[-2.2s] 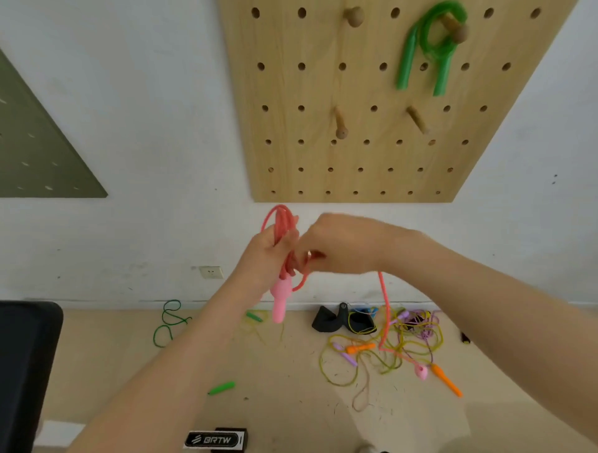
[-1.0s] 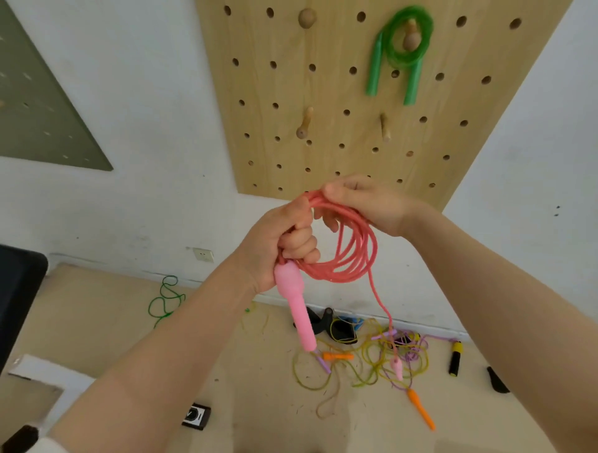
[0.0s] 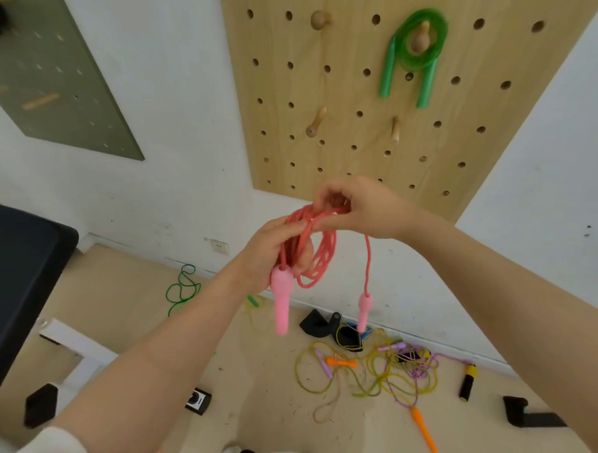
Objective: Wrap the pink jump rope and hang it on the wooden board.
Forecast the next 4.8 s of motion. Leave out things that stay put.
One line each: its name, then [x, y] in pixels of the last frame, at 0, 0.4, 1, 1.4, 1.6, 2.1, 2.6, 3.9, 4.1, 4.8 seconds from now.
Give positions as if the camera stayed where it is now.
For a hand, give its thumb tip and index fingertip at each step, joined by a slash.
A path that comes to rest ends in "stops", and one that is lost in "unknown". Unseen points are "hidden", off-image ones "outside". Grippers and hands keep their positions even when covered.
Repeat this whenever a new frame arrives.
pink jump rope: [308, 248] [320, 236] [291, 198] [281, 230] [293, 229] [262, 229] [206, 212] [76, 157] [81, 162] [120, 191]
left hand: [313, 220]/[326, 238] [298, 193]/[299, 216] [245, 182]/[259, 170] [297, 203]/[295, 190] [312, 239]/[319, 230] [280, 222]/[279, 222] [225, 200]/[215, 206] [142, 191]/[122, 135] [138, 207]/[144, 155] [147, 175]/[150, 170]
right hand: [309, 227]/[315, 214] [316, 215]/[314, 212] [352, 212]/[346, 228] [323, 281]/[337, 287] [307, 258]/[302, 259] [285, 205]/[290, 189] [237, 217]/[245, 201] [119, 213]/[96, 192] [108, 215]/[93, 197] [158, 156]/[156, 173]

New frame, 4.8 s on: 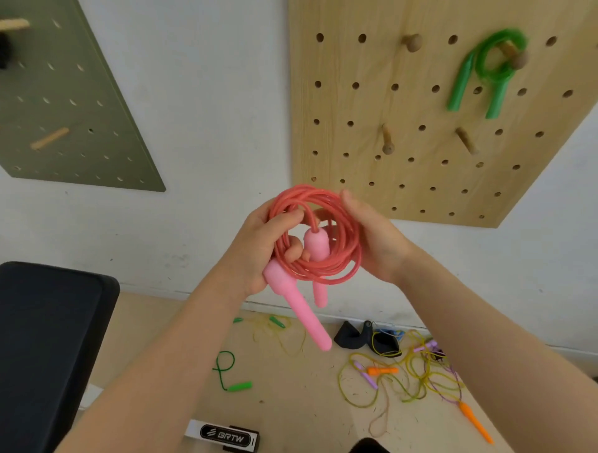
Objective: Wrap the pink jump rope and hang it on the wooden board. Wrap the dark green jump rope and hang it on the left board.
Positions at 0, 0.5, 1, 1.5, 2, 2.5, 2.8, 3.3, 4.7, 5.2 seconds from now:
pink jump rope: [315, 238] [342, 192] [387, 151] [407, 72] [400, 65] stops
dark green jump rope with bright green handles: [225, 366] [225, 366] [225, 366] [225, 366] [225, 366] [225, 366] [225, 366] [225, 366] [225, 366] [217, 305]
left hand: [310, 215]/[313, 210] [342, 152]/[332, 161] [393, 97]/[391, 103] [408, 63]/[412, 27] [395, 46]/[415, 3] [390, 83]/[394, 23] [322, 177]/[325, 145] [200, 292]/[200, 286] [230, 386]/[226, 389] [235, 316]/[234, 311]
right hand: [327, 194]/[305, 212] [380, 149]/[331, 176] [402, 134]/[386, 137] [421, 44]/[427, 37] [417, 42]/[426, 11] [404, 71]/[434, 32] [370, 160]/[367, 132] [262, 248]/[254, 243] [254, 351]/[251, 352] [236, 315]/[231, 315]

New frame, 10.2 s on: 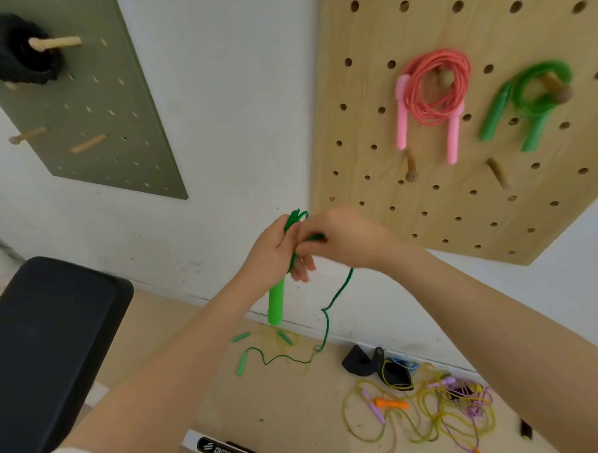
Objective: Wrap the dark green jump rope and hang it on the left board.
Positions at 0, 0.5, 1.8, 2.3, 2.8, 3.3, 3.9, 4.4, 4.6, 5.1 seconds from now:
dark green jump rope with bright green handles: [292, 252] [319, 249] [403, 344] [448, 376] [345, 306] [363, 291] [337, 275] [315, 258] [281, 236] [265, 242]
left hand: [298, 223]/[304, 239] [294, 200]/[298, 233] [390, 291]/[396, 336] [402, 311]/[431, 374] [342, 272]/[362, 257] [391, 255]/[405, 272] [321, 214]/[324, 259] [288, 206]/[295, 232] [257, 198]/[275, 201] [284, 227]/[283, 204]
right hand: [297, 246]/[307, 253] [330, 222]/[342, 245] [397, 290]/[410, 274] [421, 290]/[440, 334] [423, 356]/[417, 362] [381, 297]/[386, 286] [335, 225]/[328, 241] [323, 211]/[314, 237] [327, 226]/[314, 246] [273, 291]/[295, 297]

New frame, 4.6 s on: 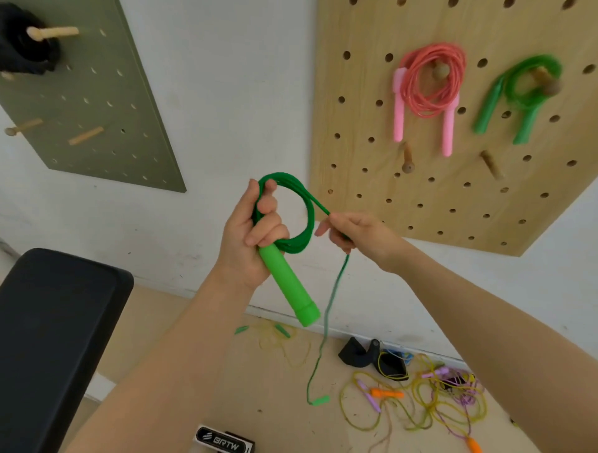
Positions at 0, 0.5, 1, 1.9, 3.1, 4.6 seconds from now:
dark green jump rope with bright green handles: [284, 220] [267, 229] [280, 244] [275, 216] [421, 260] [440, 270]
left hand: [263, 182]/[279, 185] [286, 214]/[285, 192] [274, 204]/[284, 239] [263, 187]/[276, 198] [394, 221]/[420, 243] [419, 214]/[432, 254]
right hand: [327, 213]/[315, 232] [275, 275]/[297, 282] [286, 201]/[292, 199] [319, 293]/[317, 300] [434, 233]/[414, 245] [426, 243]/[423, 260]

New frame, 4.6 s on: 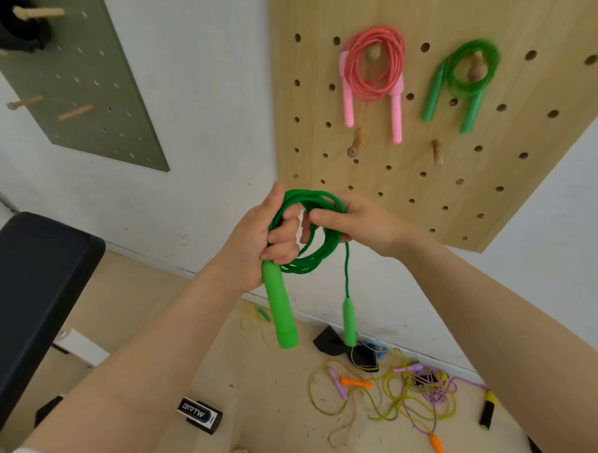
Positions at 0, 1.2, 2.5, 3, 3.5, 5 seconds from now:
dark green jump rope with bright green handles: [306, 235] [302, 256] [205, 218] [137, 196] [142, 197] [19, 120]
left hand: [277, 179]/[289, 217] [305, 229]/[296, 241] [195, 196]/[204, 199] [123, 170]/[131, 168] [132, 178]/[138, 175] [12, 112]/[0, 105]
right hand: [303, 211]/[302, 228] [289, 241]/[300, 248] [212, 190]/[208, 185] [148, 198]/[150, 199] [128, 171]/[131, 153] [12, 106]/[9, 107]

